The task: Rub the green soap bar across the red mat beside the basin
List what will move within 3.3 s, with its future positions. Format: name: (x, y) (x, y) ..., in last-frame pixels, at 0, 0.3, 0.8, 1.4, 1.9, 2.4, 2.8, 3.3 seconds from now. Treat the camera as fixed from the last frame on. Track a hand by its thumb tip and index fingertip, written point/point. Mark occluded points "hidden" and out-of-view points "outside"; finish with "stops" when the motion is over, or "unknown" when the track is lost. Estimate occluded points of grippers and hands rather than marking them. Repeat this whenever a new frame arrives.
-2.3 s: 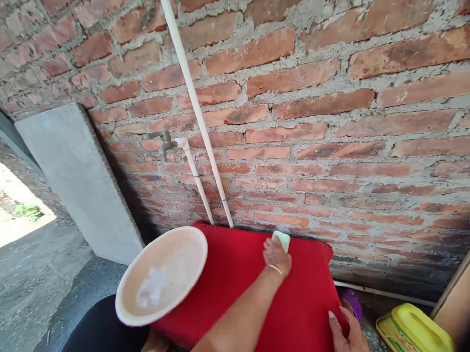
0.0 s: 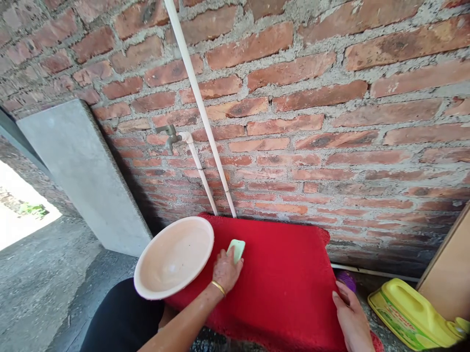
green soap bar: (236, 251) (312, 286) (228, 261) (242, 274) (298, 335) (241, 256) (330, 330) (322, 301)
left hand: (238, 259)/(233, 247) (319, 308)/(304, 276) (232, 270)/(228, 255) (243, 291)/(239, 269) outside/(285, 310) (244, 266)/(237, 251) outside/(327, 315) (326, 324)/(316, 289)

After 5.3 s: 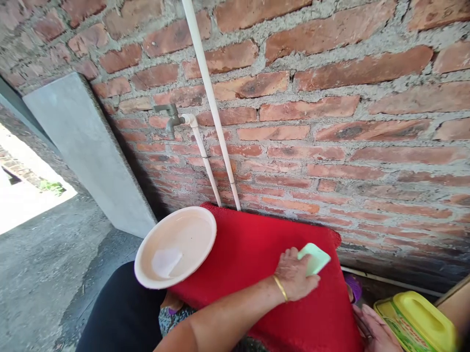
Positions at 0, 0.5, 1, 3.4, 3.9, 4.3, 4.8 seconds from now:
green soap bar: (313, 260) (254, 237) (316, 273) (329, 287) (254, 236) (257, 229) (288, 232)
left hand: (318, 278)/(308, 256) (258, 248)/(251, 235) (322, 293)/(309, 268) (333, 307)/(321, 274) (259, 250)/(252, 237) (262, 239)/(254, 230) (294, 243)/(284, 230)

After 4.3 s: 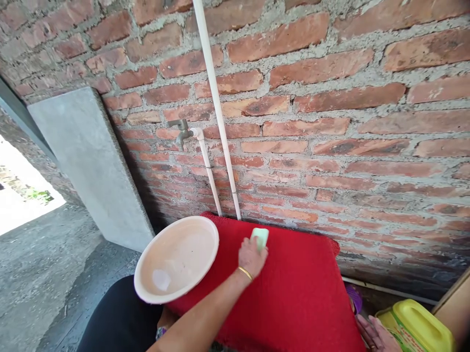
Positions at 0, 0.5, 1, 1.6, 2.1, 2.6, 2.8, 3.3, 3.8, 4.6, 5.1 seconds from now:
green soap bar: (258, 239) (289, 240) (277, 269) (251, 306) (234, 274) (275, 309) (242, 299) (279, 296) (294, 282) (287, 347) (319, 292)
left hand: (263, 248)/(256, 239) (295, 252)/(285, 238) (278, 287)/(273, 266) (247, 330)/(250, 302) (233, 286)/(232, 267) (273, 342)/(271, 303) (239, 313)/(242, 290) (280, 325)/(274, 290) (298, 304)/(290, 276) outside/(289, 347) (319, 314)/(316, 290)

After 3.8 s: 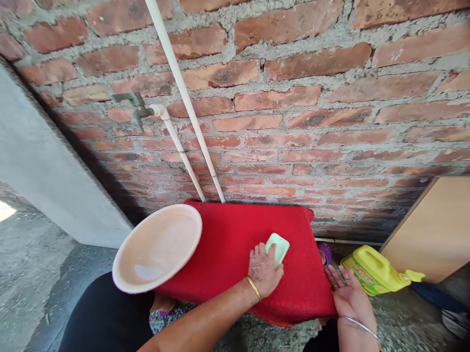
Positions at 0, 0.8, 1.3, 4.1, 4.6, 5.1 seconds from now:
green soap bar: (276, 249) (271, 301) (296, 253) (249, 227) (284, 259) (238, 274)
left hand: (279, 266)/(272, 245) (258, 318)/(272, 300) (296, 270)/(294, 252) (252, 239)/(245, 227) (284, 277)/(276, 251) (227, 291)/(239, 271)

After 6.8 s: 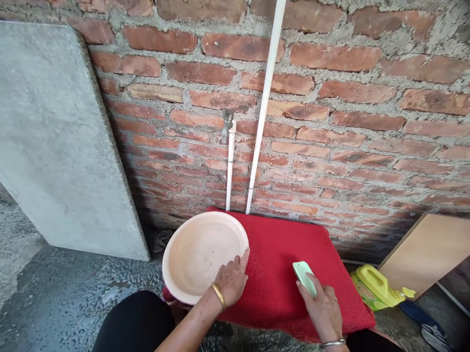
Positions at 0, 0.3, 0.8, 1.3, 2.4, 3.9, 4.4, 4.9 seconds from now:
green soap bar: (305, 279) (258, 291) (267, 291) (318, 296) (270, 273) (287, 265) (295, 269) (315, 266)
left hand: (243, 278)/(249, 252) (239, 274)/(248, 251) (241, 275)/(248, 250) (234, 260)/(233, 237) (181, 235)/(178, 226) (218, 264)/(218, 251) unknown
right hand: (297, 282)/(302, 275) (260, 303)/(260, 283) (266, 303)/(269, 285) (314, 302)/(313, 292) (270, 281)/(271, 268) (287, 276)/(286, 263) (295, 279)/(295, 267) (312, 273)/(314, 267)

